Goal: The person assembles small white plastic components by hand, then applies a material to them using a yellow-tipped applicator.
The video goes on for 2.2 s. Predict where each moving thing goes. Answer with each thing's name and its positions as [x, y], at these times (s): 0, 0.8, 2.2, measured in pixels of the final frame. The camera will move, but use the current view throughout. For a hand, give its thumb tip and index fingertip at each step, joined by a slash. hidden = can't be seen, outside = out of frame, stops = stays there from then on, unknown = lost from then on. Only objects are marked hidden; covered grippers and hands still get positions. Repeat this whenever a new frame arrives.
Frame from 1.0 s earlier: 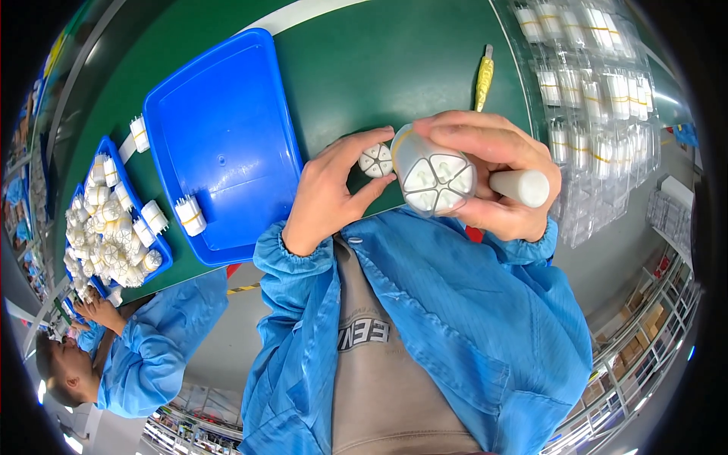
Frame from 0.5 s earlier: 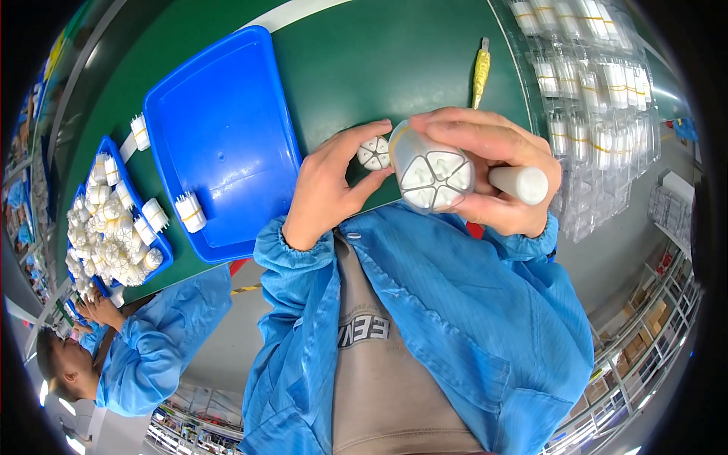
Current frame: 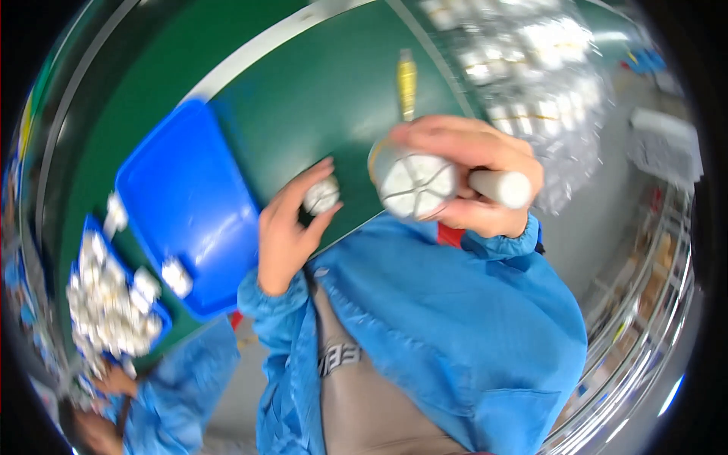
white cylindrical rod tool: [502, 187] [634, 215] [373, 198]
right hand: [439, 202]/[434, 130] [627, 184]/[588, 183] [355, 183]/[369, 205]

